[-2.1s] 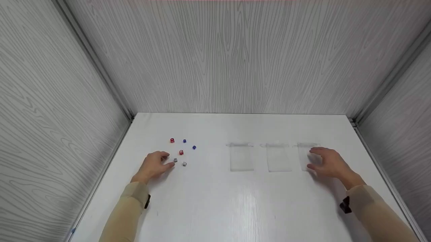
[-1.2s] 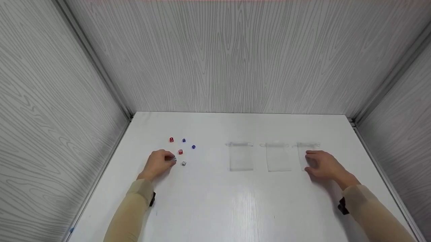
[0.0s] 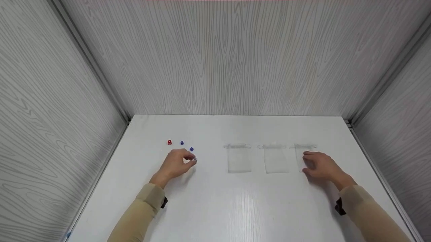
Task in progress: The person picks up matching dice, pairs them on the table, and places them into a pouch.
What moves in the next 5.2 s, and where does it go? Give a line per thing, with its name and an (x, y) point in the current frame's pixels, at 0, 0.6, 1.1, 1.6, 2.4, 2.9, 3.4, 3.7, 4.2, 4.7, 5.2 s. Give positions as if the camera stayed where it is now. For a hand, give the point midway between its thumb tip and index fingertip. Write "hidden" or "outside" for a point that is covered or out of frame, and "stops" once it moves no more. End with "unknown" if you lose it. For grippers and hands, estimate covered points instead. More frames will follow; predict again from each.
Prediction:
white die with dark pips: (195, 159) (219, 167) (237, 178) (242, 187) stops
left hand: (194, 157) (218, 165) (236, 176) (240, 185) (238, 183) (228, 172) (212, 165) (201, 162) (183, 160) (178, 162) (179, 163)

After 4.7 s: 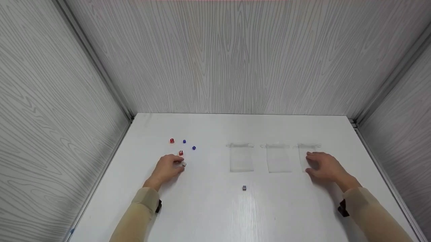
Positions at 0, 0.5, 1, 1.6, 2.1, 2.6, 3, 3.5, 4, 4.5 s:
white die with dark pips: (184, 164) (184, 164) (184, 164) (193, 164) (210, 167) (224, 174) (235, 182) (239, 186) stops
left hand: (181, 161) (182, 161) (182, 162) (192, 161) (208, 164) (223, 171) (233, 179) (237, 183) stops

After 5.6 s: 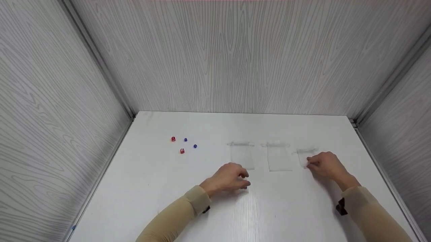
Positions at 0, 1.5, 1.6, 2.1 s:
sheer white drawstring pouch: (307, 159) (286, 159) (286, 159) (279, 160)
left hand: (246, 177) (280, 149) (279, 148) (277, 146)
right hand: (304, 161) (287, 160) stops

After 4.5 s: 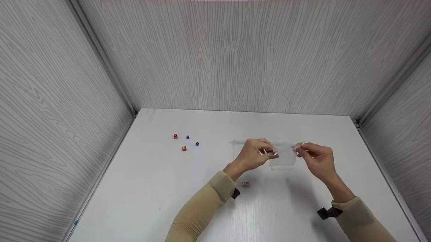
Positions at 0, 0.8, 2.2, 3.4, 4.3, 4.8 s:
sheer white drawstring pouch: (284, 154) (282, 157) (280, 157) (279, 167) (280, 160) (280, 161)
right hand: (294, 146) (291, 147) (288, 149) (286, 154) (287, 152) (281, 154)

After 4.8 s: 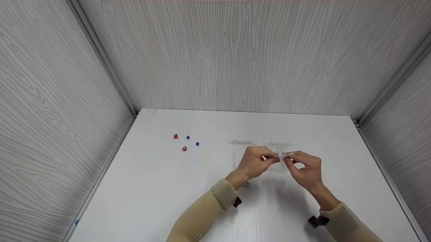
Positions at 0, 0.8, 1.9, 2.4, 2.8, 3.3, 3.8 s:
white die with dark pips: (244, 185) (244, 185) (244, 184) (244, 183) (245, 176) (261, 160) (279, 153)
left hand: (277, 154) (248, 170) (241, 181) (241, 181) (243, 174) (259, 158) (277, 150)
right hand: (281, 154) (294, 153) (295, 153) (294, 155) (293, 155) (290, 155) (287, 156)

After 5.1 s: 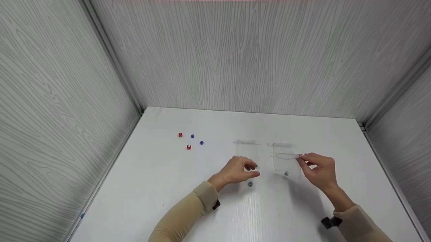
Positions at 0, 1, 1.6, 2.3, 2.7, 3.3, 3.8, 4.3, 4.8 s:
white die with dark pips: (251, 184) (250, 183) (251, 181) (267, 156) (278, 153) (288, 177) (284, 175) (279, 173) (270, 168)
white die with dark pips: (286, 173) (287, 174) (287, 174) (285, 174) (284, 175) (284, 175) (281, 173) (275, 172) (266, 168)
sheer white drawstring pouch: (288, 165) (289, 166) (289, 166) (287, 166) (286, 167) (288, 168) (286, 166) (283, 164) (277, 159)
left hand: (256, 167) (248, 181) (249, 179) (265, 154) (276, 151) (278, 150) (273, 148) (270, 154) (269, 151)

